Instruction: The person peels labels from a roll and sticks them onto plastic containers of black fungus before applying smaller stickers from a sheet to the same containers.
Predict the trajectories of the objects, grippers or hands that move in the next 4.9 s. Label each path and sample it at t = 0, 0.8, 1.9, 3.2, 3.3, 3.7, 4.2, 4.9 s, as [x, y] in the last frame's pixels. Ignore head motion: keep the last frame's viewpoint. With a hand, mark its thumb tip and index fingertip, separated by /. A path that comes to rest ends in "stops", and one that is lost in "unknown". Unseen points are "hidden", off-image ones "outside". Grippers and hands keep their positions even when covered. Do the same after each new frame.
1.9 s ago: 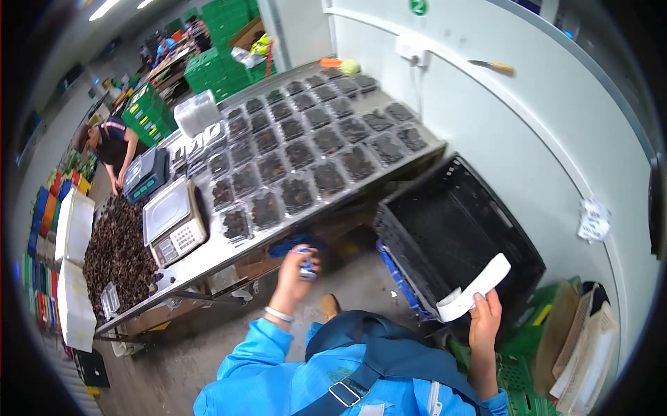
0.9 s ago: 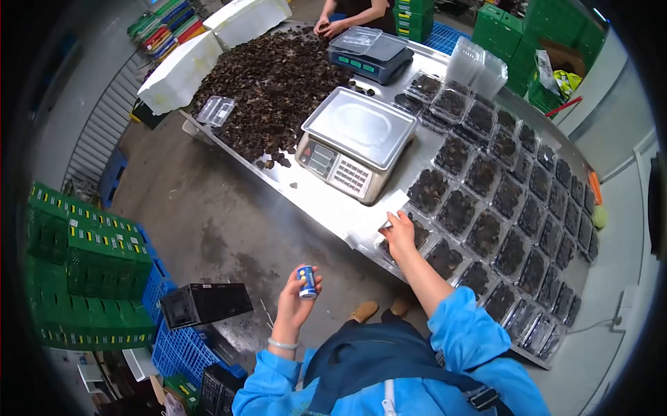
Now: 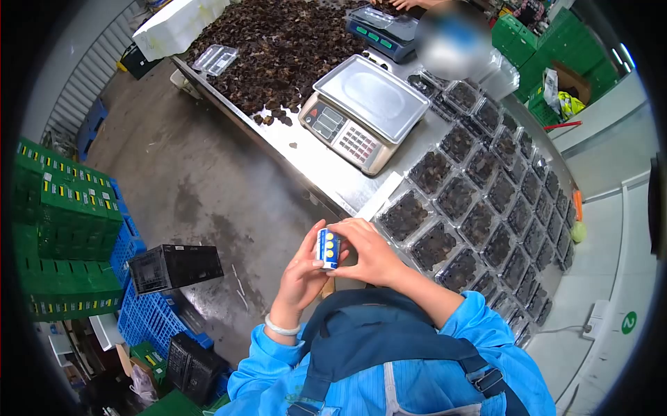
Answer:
roll of blue labels: [328, 249] [299, 285] [316, 314] [329, 322] [330, 323] [333, 324] [331, 314] [324, 307]
left hand: [322, 263]/[326, 223] [277, 269]/[312, 277] [303, 295]/[327, 312] [316, 301]/[341, 316] [318, 301]/[342, 317] [324, 302]/[349, 325] [320, 303]/[338, 300] [323, 305]/[330, 296]
right hand: [333, 271]/[332, 227] [318, 292]/[309, 277] [329, 313]/[328, 305] [336, 316]/[339, 309] [338, 320]/[340, 313] [343, 323]/[350, 320] [342, 309]/[339, 297] [336, 306]/[335, 308]

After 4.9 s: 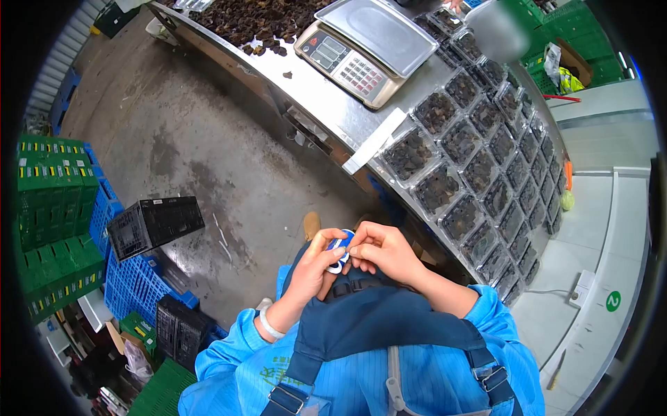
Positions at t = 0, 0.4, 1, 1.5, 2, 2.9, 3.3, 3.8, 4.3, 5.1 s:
roll of blue labels: [340, 251] [324, 244] [345, 224] [400, 239] [385, 253] [429, 249] [392, 216] [375, 164] [402, 156] [412, 198]
blue and white product label: hidden hidden [343, 223] [415, 211] [393, 239] [461, 201] [419, 186] [411, 151] stops
blue and white product label: hidden hidden hidden hidden hidden [425, 252] [387, 220] [370, 168] [399, 159] [474, 181]
left hand: [338, 249]/[345, 238] [323, 250]/[328, 225] [353, 242]/[337, 197] [250, 282]/[240, 240] [389, 245]/[389, 230] [434, 245]/[435, 212] [392, 218]/[405, 197] [375, 167]/[383, 155] [398, 164]/[401, 144] [411, 194]/[406, 198]
right hand: [356, 248]/[353, 251] [393, 216]/[395, 219] [345, 233]/[355, 223] [433, 218]/[435, 204] [421, 247]/[435, 231] [460, 233]/[465, 224] [433, 187]/[432, 185] [415, 149]/[418, 152] [408, 166]/[415, 151] [487, 183]/[483, 183]

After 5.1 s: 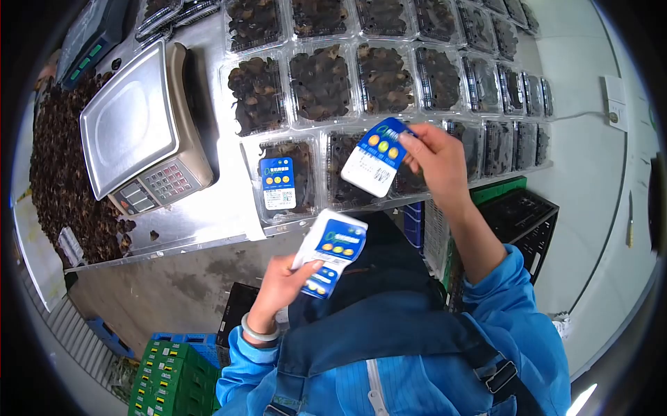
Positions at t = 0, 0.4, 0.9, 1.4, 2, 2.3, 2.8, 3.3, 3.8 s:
roll of blue labels: [326, 260] [306, 245] [311, 230] [280, 253] [262, 226] [273, 204] [311, 228] [313, 213] [358, 209]
blue and white product label: [377, 157] [350, 173] [348, 166] stops
blue and white product label: [336, 248] [307, 225] [313, 227] [267, 80] [244, 94] stops
blue and white product label: hidden hidden hidden [278, 232] [260, 209] [278, 204] [326, 49] [314, 73] [314, 73]
blue and white product label: hidden hidden hidden hidden hidden hidden [307, 210] [310, 198] [366, 178]
left hand: [319, 266]/[321, 263] [302, 248]/[307, 246] [307, 237]/[292, 212] [281, 251]/[285, 243] [269, 228]/[270, 220] [283, 209]/[268, 189] [314, 223]/[315, 219] [323, 212]/[322, 205] [371, 200]/[364, 187]
right hand: [400, 140]/[396, 139] [350, 168]/[362, 154] [317, 223]/[323, 216] [276, 57]/[283, 58] [228, 144]/[241, 126] [278, 198]/[285, 181] [321, 36]/[331, 25] [306, 143]/[305, 129] [374, 156]/[376, 149]

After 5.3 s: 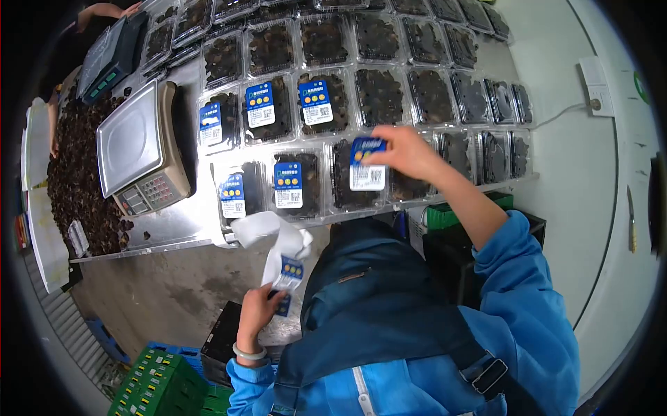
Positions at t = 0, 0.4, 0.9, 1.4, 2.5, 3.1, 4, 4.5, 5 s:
roll of blue labels: [282, 281] [304, 281] [349, 260] [366, 256] [380, 217] [443, 236] [416, 214] [451, 208] [488, 199]
black plastic crate: [524, 234] [524, 234] [524, 234] [524, 234] [510, 275] [567, 218] stops
blue and white product label: [368, 163] [350, 176] stops
blue and white product label: [289, 276] [304, 265] [348, 259] [449, 138] [410, 166] stops
blue and white product label: hidden hidden hidden [368, 241] [379, 201] [445, 223] [463, 164] [465, 153] [465, 153]
blue and white product label: hidden hidden hidden hidden hidden hidden [413, 197] [450, 194] [487, 194]
left hand: [283, 297]/[279, 291] [307, 289]/[309, 284] [350, 266]/[341, 247] [369, 263]/[368, 260] [385, 221]/[382, 218] [433, 249]/[432, 237] [419, 221]/[415, 218] [453, 219]/[449, 213] [480, 198]/[475, 197]
right hand: [366, 162]/[370, 150] [349, 179]/[358, 157] [359, 268]/[364, 257] [453, 131]/[450, 131] [517, 253]/[518, 251] [463, 219]/[461, 207] [468, 165]/[470, 150] [475, 171]/[466, 159] [504, 186]/[504, 182]

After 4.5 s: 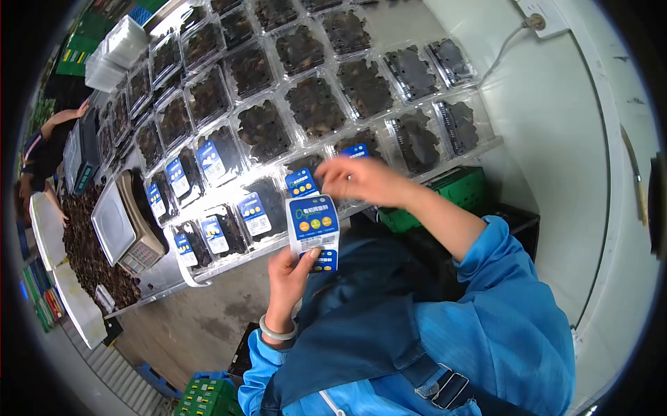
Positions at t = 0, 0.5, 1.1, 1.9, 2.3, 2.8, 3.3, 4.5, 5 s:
roll of blue labels: [316, 239] [334, 229] [342, 216] [371, 195] [373, 195] [392, 189] [412, 182] [345, 169] [304, 162]
blue and white product label: [314, 224] [335, 222] [425, 144] [421, 138] stops
blue and white product label: hidden hidden [343, 200] [374, 186] [486, 84] [466, 125] stops
blue and white product label: hidden hidden hidden hidden [374, 178] [393, 172] [413, 165] [458, 57] [451, 44]
blue and white product label: hidden hidden hidden hidden hidden hidden hidden [345, 149] [292, 142]
blue and white product label: hidden hidden hidden hidden hidden hidden hidden [350, 191] [316, 180]
left hand: [316, 251]/[317, 244] [338, 225]/[332, 225] [348, 217]/[347, 216] [363, 200]/[353, 184] [380, 205]/[378, 201] unknown
right hand: [326, 195]/[329, 177] [342, 212]/[349, 204] [425, 146]/[423, 126] [390, 171]/[398, 164] [485, 74]/[483, 69] [465, 126]/[468, 114] [424, 158]/[415, 146] [460, 53]/[457, 44] [425, 69]/[428, 52]

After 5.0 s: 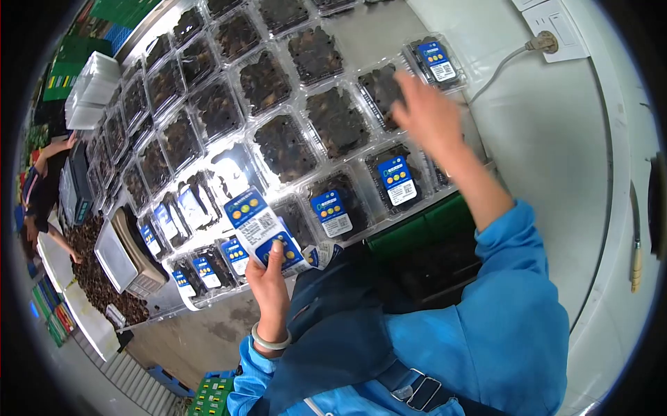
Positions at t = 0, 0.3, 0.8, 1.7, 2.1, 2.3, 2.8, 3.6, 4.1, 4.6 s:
roll of blue labels: [267, 235] [224, 265] [249, 300] [294, 267] [307, 259] [304, 256] [314, 251] [293, 251] [274, 266] [255, 288]
blue and white product label: [252, 216] [204, 251] [252, 284] [291, 261] [394, 95] [393, 95] [384, 100] stops
blue and white product label: [279, 252] [239, 278] [249, 336] [286, 269] [302, 242] [299, 239] [310, 239] [324, 99] [325, 127] [299, 141]
left hand: [276, 244]/[276, 237] [230, 268]/[232, 260] [254, 314]/[248, 308] [314, 264]/[313, 261] [297, 267]/[299, 267] [295, 265]/[298, 263] [305, 270]/[306, 266] [303, 271]/[306, 271] [274, 267]/[278, 269] [219, 291]/[210, 281]
right hand: [398, 109]/[402, 87] [292, 279]/[287, 253] [260, 246]/[246, 237] [301, 254]/[300, 245] [389, 96]/[405, 82] [386, 98]/[402, 84] [311, 215]/[306, 196] [318, 86]/[322, 74] [325, 125]/[324, 101] [270, 284]/[270, 277]

